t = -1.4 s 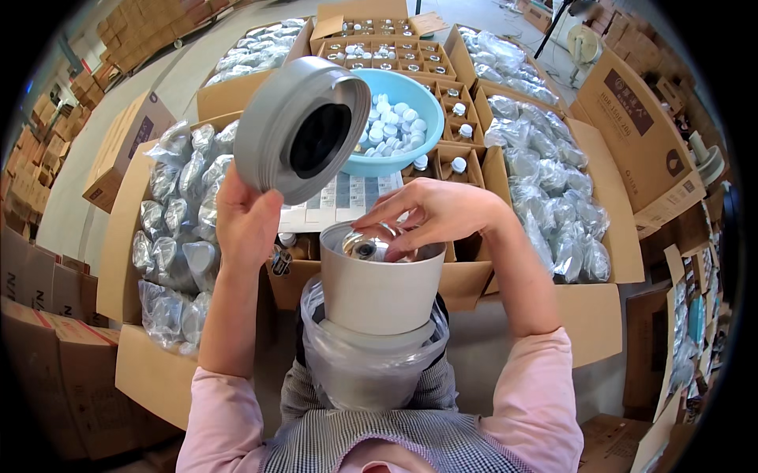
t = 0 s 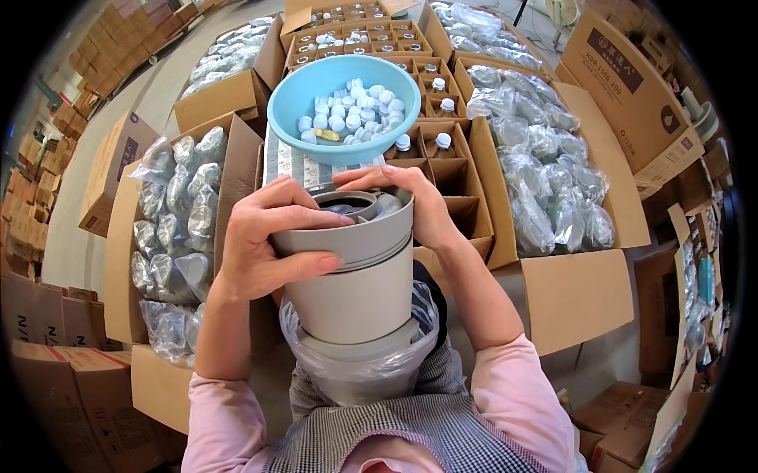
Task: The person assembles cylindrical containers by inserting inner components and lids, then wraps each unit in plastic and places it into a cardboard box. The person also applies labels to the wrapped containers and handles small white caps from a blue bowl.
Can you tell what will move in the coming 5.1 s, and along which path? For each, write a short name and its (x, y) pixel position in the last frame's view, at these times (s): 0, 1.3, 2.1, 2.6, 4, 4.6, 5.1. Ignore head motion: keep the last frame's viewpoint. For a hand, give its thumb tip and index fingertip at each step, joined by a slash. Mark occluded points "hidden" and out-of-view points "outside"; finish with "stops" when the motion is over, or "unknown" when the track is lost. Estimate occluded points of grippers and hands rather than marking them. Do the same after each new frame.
beige cylindrical thermos body: (355, 310) (349, 311) (349, 308) (375, 304) (404, 313) (395, 360) (380, 344)
round gray thermos lid: (346, 220) (325, 226) (328, 227) (379, 224) (411, 241) (454, 283) (428, 248)
clear plastic bag: (359, 361) (359, 361) (359, 361) (359, 361) (379, 375) (357, 376) (357, 363)
left hand: (334, 269)/(341, 222) (257, 226)/(278, 235) (256, 233)/(292, 234) (337, 253)/(347, 228) (366, 269)/(386, 267) (319, 317)/(332, 298) (268, 254)/(280, 215)
right hand: (390, 163)/(346, 191) (350, 216)/(322, 210) (348, 213)/(317, 206) (427, 140)/(349, 172) (411, 286)/(374, 262) (489, 324)/(443, 338) (389, 418)/(384, 309)

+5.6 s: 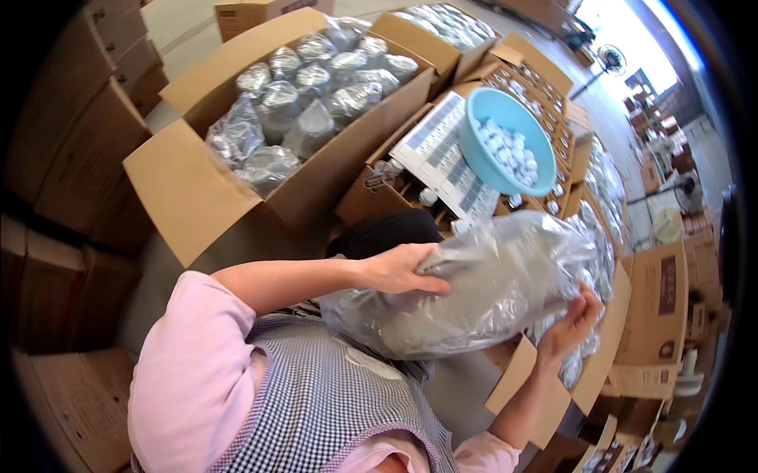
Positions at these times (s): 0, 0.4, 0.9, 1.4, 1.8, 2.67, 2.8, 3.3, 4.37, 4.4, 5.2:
beige cylindrical thermos body: (462, 290) (506, 297) (226, 75) (205, 85) (217, 100) (203, 113) (218, 108) (227, 101) stops
round gray thermos lid: (557, 260) (624, 258) (140, 70) (194, 55) (212, 78) (201, 101) (216, 95) (233, 89) (233, 89) (233, 89) hidden
clear plastic bag: (468, 286) (522, 287) (221, 74) (201, 77) (214, 93) (201, 106) (215, 99) (222, 98) stops
beige thermos with gray lid: (309, 130) (309, 130) (309, 130) (309, 130) (309, 130) (309, 130) (309, 130) (309, 130) (318, 130) (319, 128) (309, 39)
clear plastic bag: (310, 125) (310, 125) (310, 125) (310, 125) (310, 125) (310, 125) (310, 125) (310, 125) (317, 130) (318, 128) (275, 52)
left hand: (445, 289)/(448, 271) (461, 315)/(471, 250) (204, 74)/(226, 58) (213, 128)/(208, 129) (212, 149)/(208, 147) (219, 143)/(222, 145) (231, 111)/(235, 107) (299, 169)/(300, 160) (292, 156)/(288, 149) (291, 156)/(288, 149) (226, 119)/(216, 89)
right hand: (583, 296)/(579, 294) (673, 302)/(668, 299) (406, 172)/(411, 172) (416, 195)/(419, 196) (418, 205)/(419, 206) (413, 207)/(413, 208) (418, 209)/(418, 210) (426, 213)/(428, 213) (414, 208)/(419, 208) (415, 208)/(419, 208) (449, 144)/(436, 146)

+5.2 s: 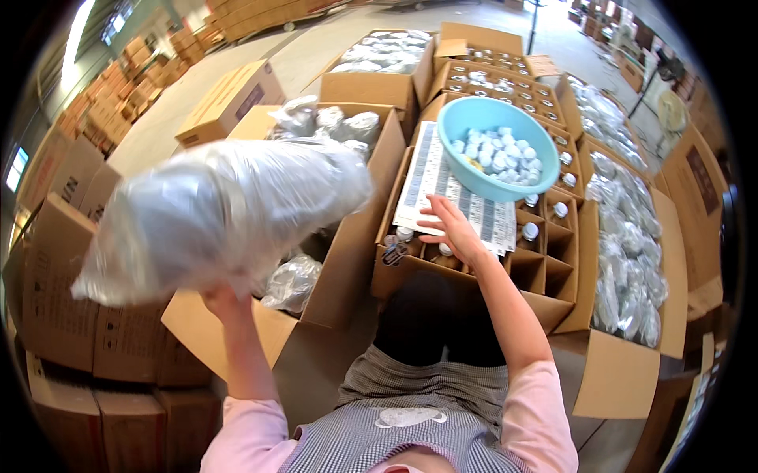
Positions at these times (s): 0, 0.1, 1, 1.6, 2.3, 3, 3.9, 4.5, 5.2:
beige thermos with gray lid: (237, 213) (303, 229) (489, 320) (499, 311) (497, 315) (495, 318) (500, 323) (499, 323) (505, 326)
clear plastic bag: (225, 218) (289, 234) (485, 334) (487, 358) stops
black oval brand sticker: hidden hidden (531, 290) (531, 290) (531, 290) (539, 300) (546, 303) (546, 303) (541, 298)
left hand: (225, 278)/(202, 254) (270, 293)/(249, 269) (454, 367)/(465, 362) (465, 349)/(482, 327) (496, 283)/(493, 266) (500, 290)/(503, 277) (510, 296)/(518, 288) (508, 284)/(514, 278) (497, 287)/(507, 275)
right hand: (434, 197)/(425, 199) (462, 174)/(436, 179) (521, 305)/(533, 265) (519, 311)/(544, 223) (515, 316)/(547, 227) (514, 318)/(549, 231) (515, 317)/(547, 221) (513, 314)/(543, 217) (511, 301)/(536, 249)

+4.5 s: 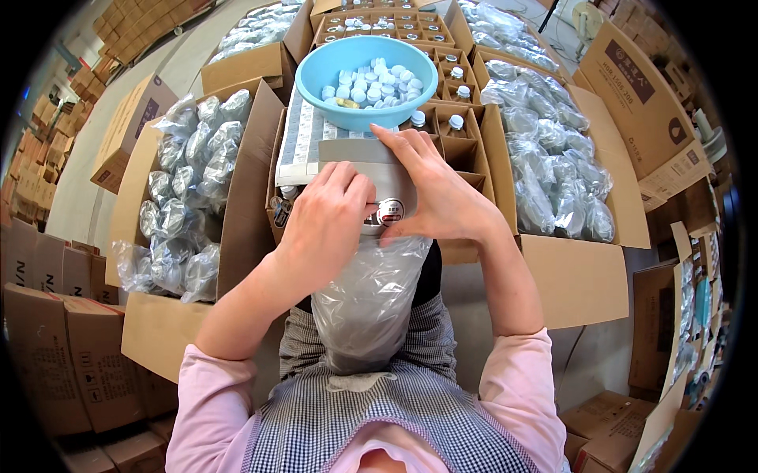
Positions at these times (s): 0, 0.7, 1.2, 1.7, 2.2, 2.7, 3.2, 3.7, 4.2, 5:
beige thermos with gray lid: (365, 251) (369, 252) (368, 251) (363, 244) (362, 243) (351, 240) (346, 239) (415, 255) (360, 252) (367, 248)
clear plastic bag: (365, 302) (365, 302) (365, 302) (365, 302) (365, 302) (352, 257) (343, 251) (409, 276) (362, 273) (365, 302)
black oval brand sticker: (383, 213) (381, 210) (378, 210) (371, 201) (359, 198) (225, 165) (286, 212) (277, 209) stops
left hand: (364, 206)/(364, 198) (353, 213)/(357, 197) (358, 203)/(365, 194) (367, 210)/(367, 186) (364, 195)/(364, 190) (234, 164)/(234, 163) (282, 214)/(254, 215) (360, 231)/(373, 220) (363, 277)/(331, 238) (373, 227)/(373, 193)
right hand: (386, 237)/(375, 123) (376, 224)/(373, 159) (382, 209)/(392, 196) (393, 196)/(397, 177) (373, 165)/(377, 133) (409, 254)/(364, 167) (388, 216)/(391, 130) (526, 126)/(503, 176) (435, 118)/(402, 113) (388, 226)/(392, 128)

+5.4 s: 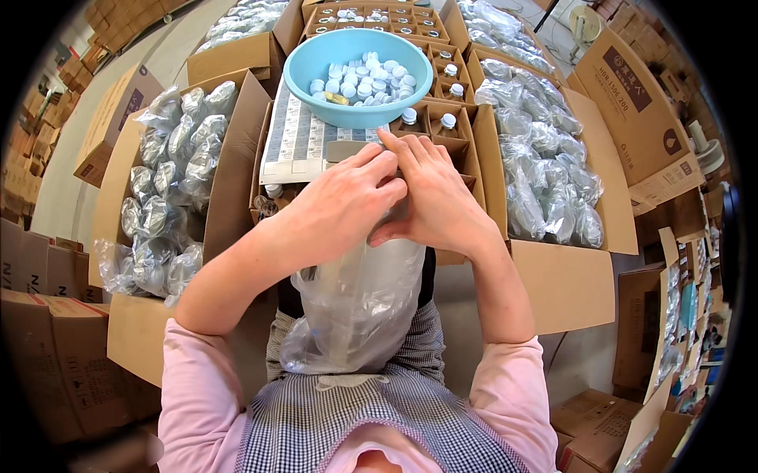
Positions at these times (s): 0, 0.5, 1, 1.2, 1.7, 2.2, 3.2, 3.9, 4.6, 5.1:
beige thermos with gray lid: (358, 254) (357, 253) (359, 252) (358, 251) (358, 252) (365, 249) (392, 235) (401, 227) stops
gray and white barcode label: hidden hidden hidden hidden hidden hidden hidden (370, 158) (376, 144) (375, 148)
left hand: (379, 213)/(388, 195) (376, 206)/(389, 186) (382, 200)/(389, 185) (386, 198)/(390, 185) (376, 203)/(377, 195) (274, 174)/(270, 174) (296, 176)/(299, 169) (358, 171)/(361, 155) (362, 154)/(362, 152) (364, 160)/(362, 147)
right hand: (378, 235)/(387, 131) (375, 236)/(384, 132) (379, 237)/(388, 132) (379, 237)/(386, 132) (378, 236)/(389, 129) (382, 238)/(395, 133) (478, 154)/(450, 133) (372, 169)/(371, 148) (384, 151)/(389, 129) (374, 162)/(370, 138)

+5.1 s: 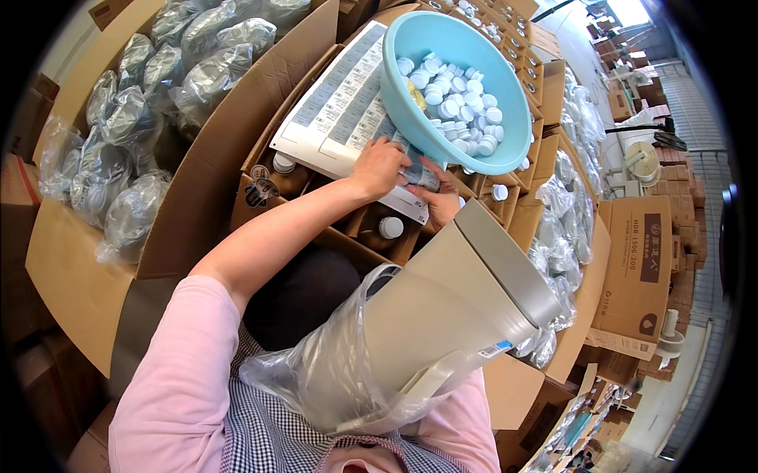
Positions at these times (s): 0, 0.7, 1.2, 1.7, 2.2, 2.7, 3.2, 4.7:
beige thermos with gray lid: (422, 317) (422, 317) (422, 317) (394, 315) (384, 323) (383, 325) (384, 326) (373, 323)
gray and white barcode label: (419, 175) (419, 174) (425, 183) (445, 262) (455, 308) (454, 322) (452, 317) (435, 312)
left hand: (401, 180)/(406, 165) (402, 169)/(402, 168) (403, 190)/(407, 188) (421, 239)/(411, 225) (438, 293)/(427, 283) (440, 310)/(434, 300) (437, 305)/(430, 294) (420, 277)/(438, 209)
right hand: (409, 189)/(418, 158) (407, 179)/(412, 164) (430, 191)/(444, 168) (471, 304)/(514, 251) (422, 349)/(530, 267) (418, 362)/(536, 273) (452, 353)/(530, 278) (448, 334)/(510, 281)

